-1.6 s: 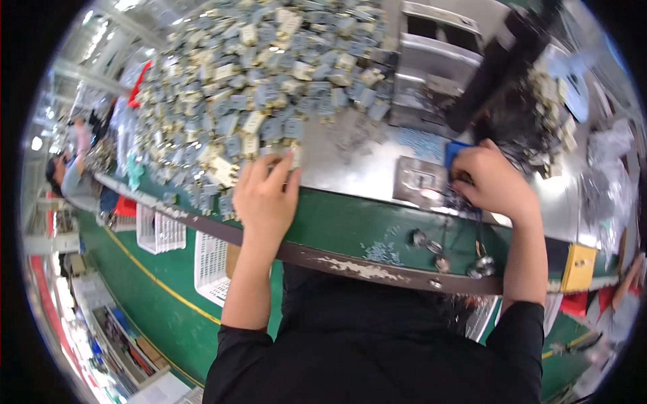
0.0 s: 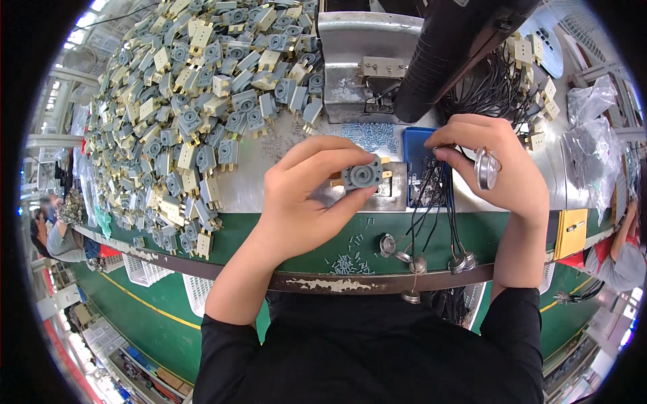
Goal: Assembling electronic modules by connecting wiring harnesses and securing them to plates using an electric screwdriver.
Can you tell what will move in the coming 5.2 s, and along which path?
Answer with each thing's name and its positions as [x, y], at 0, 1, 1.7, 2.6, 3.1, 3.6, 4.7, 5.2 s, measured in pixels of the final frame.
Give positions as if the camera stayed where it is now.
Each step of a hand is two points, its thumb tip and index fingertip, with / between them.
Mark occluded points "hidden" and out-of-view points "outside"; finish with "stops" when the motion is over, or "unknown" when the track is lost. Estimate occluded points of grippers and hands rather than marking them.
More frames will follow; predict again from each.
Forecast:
gray and cream switch module: [362, 175] [376, 184] [376, 184] [376, 184] [373, 187] [377, 180] [377, 188] [377, 187]
round metal capsule with black lead: [486, 169] [497, 160] [472, 201] [441, 166] [420, 162] [356, 175] [379, 185] [380, 187]
small coil spring: hidden hidden [331, 142] [367, 175] [377, 185] hidden hidden hidden
left hand: [361, 190]/[364, 156] [291, 134]/[289, 113] [329, 151]/[324, 146] [357, 177]/[365, 157] [376, 198]/[376, 179] [373, 195]/[367, 153] [385, 202]/[385, 173] [381, 203]/[386, 177]
right hand: [443, 152]/[437, 143] [443, 150]/[438, 140] [451, 168]/[441, 158] [464, 172]/[448, 171] [438, 173]/[426, 157] [396, 181]/[390, 166] [428, 191]/[409, 181] [418, 182]/[410, 175]

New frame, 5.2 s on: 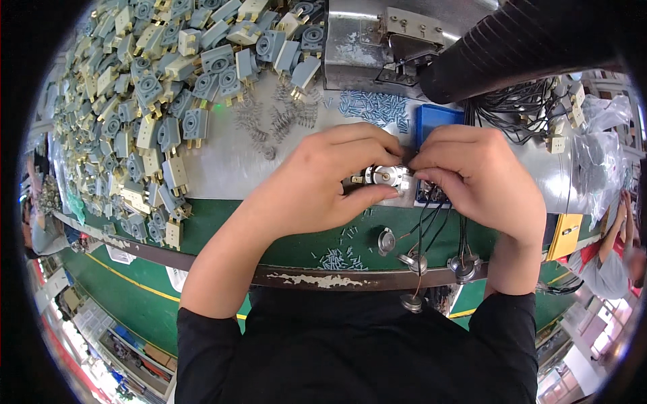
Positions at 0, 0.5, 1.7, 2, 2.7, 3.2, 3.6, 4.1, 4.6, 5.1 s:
black electric screwdriver: [526, 42] [526, 42] [526, 42] [526, 42] [526, 42] [562, 37] [564, 11] outside [568, 154] [553, 175]
left hand: [384, 196]/[393, 165] [385, 195]/[394, 165] [389, 195]/[379, 168] [388, 196]/[380, 165] [392, 194]/[406, 166] stops
right hand: [432, 176]/[423, 166] [435, 168]/[423, 158] [419, 176]/[413, 171] [413, 169]/[405, 140] [582, 171]/[586, 142] unknown

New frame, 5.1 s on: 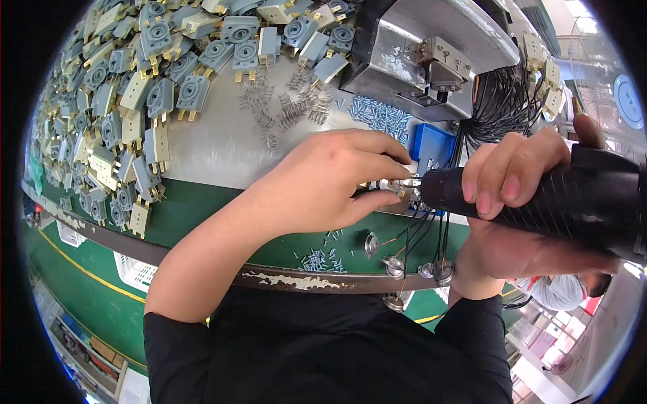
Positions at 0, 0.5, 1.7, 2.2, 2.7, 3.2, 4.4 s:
gray and cream switch module: [390, 185] [387, 184] [377, 185] [376, 185] [389, 183] stops
black electric screwdriver: [546, 197] [541, 218] [555, 67] [568, 90] [542, 175] [536, 175] [575, 171]
right hand: [596, 341]/[579, 98] [562, 336]/[574, 173] unknown

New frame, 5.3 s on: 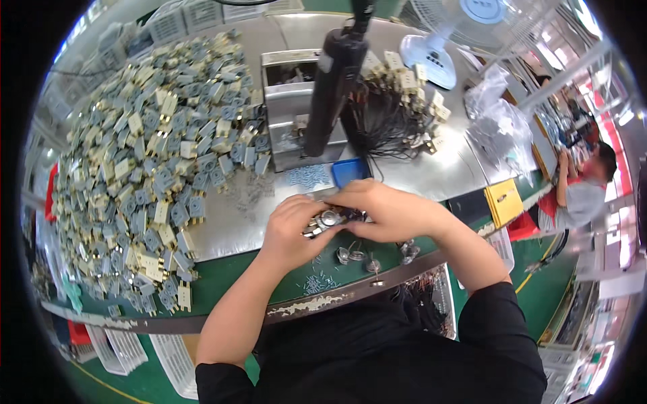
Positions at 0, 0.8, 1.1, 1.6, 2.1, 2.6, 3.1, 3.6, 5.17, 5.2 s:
gray and cream switch module: [326, 221] [340, 189] [433, 100] [438, 110] stops
round metal capsule with black lead: [330, 217] [345, 186] hidden hidden hidden hidden hidden hidden hidden hidden
bunch of black leads with metal capsules: [376, 248] [376, 248] [376, 248] [376, 248] [390, 231] [396, 229] [391, 231] [397, 235] [386, 238] [386, 237]
left hand: [337, 227]/[329, 207] [326, 231]/[296, 188] [311, 234]/[296, 204] [327, 247]/[316, 229] [330, 245]/[321, 231] [383, 205]/[372, 185] [368, 178]/[379, 177] [365, 189]/[379, 174] [391, 222]/[404, 230] [390, 223]/[403, 231]
right hand: [350, 216]/[332, 195] [349, 198]/[345, 170] [427, 102]/[441, 100] [381, 174]/[381, 181] [382, 173]/[382, 178] [395, 177]/[387, 184] [404, 175]/[393, 179] [406, 173]/[393, 174] [410, 169]/[395, 170] [410, 169]/[396, 170]

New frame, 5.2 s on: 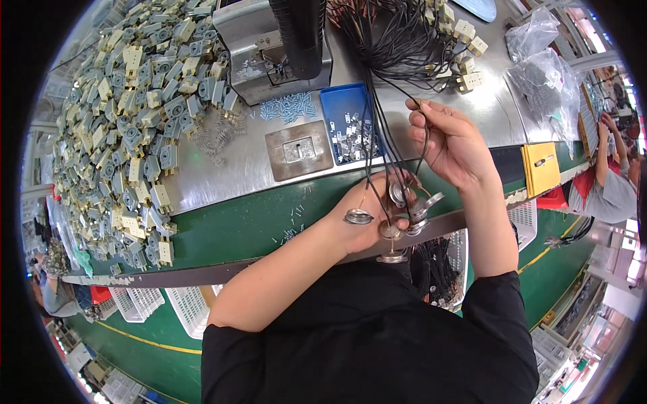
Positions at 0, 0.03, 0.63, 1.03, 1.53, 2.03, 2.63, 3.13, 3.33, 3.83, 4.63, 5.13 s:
round metal capsule with black lead: [433, 201] [433, 201] [439, 182] [433, 172] [307, 152] [252, 140] [271, 137] [291, 160] [301, 165] [303, 163] [279, 127] [278, 127]
left hand: [396, 169]/[412, 181] [395, 171]/[411, 183] [377, 193]/[383, 174] [333, 242]/[330, 172] [338, 184]/[325, 140] [268, 146]/[254, 122] [259, 133]/[289, 125] [294, 169]/[300, 136] [308, 186]/[304, 171] [317, 183]/[319, 156] [291, 134]/[284, 124] [282, 131]/[287, 112]
right hand: [425, 102]/[405, 102] [425, 102]/[406, 102] [422, 103]/[409, 102] [424, 77]/[375, 81] [339, 114]/[336, 95] [297, 128]/[286, 114] [308, 138]/[293, 124] [302, 164]/[312, 148] [305, 172]/[328, 151] [295, 157]/[326, 148] [311, 133]/[280, 114] [313, 125]/[282, 113]

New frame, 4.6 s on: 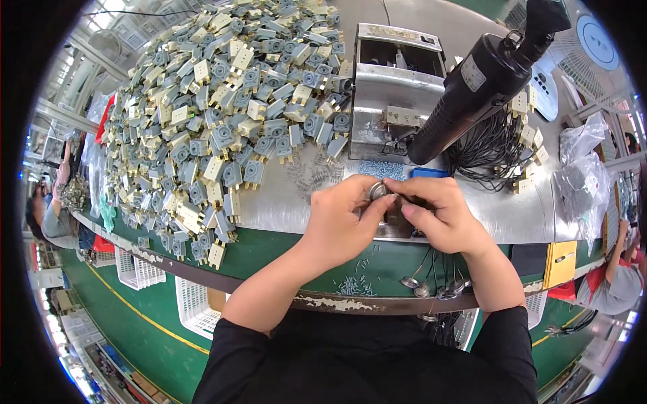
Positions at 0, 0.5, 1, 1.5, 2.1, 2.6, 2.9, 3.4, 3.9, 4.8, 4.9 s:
round metal capsule with black lead: [379, 192] [381, 194] [385, 190] [476, 194] [412, 187] [405, 187] [404, 197] [407, 198] [412, 196] [453, 216] [441, 217]
gray and cream switch module: [254, 173] [254, 173] [254, 173] [254, 175] [310, 226] [376, 222] [388, 217] stops
left hand: [385, 201]/[381, 189] [384, 199]/[390, 182] [391, 196]/[394, 181] [266, 193]/[253, 173] [302, 244]/[287, 218] [365, 234]/[369, 206] [381, 231]/[390, 215] [383, 230]/[388, 214] [339, 193]/[339, 179] [335, 189]/[337, 173] [333, 185]/[339, 168]
right hand: [407, 209]/[387, 184] [410, 202]/[388, 183] [412, 209]/[389, 186] [433, 201]/[432, 185] [427, 206]/[428, 190] [426, 203]/[429, 191] [426, 205]/[426, 196] [429, 210]/[425, 196] [431, 204]/[427, 196] [431, 202]/[429, 191] [431, 200]/[431, 192]

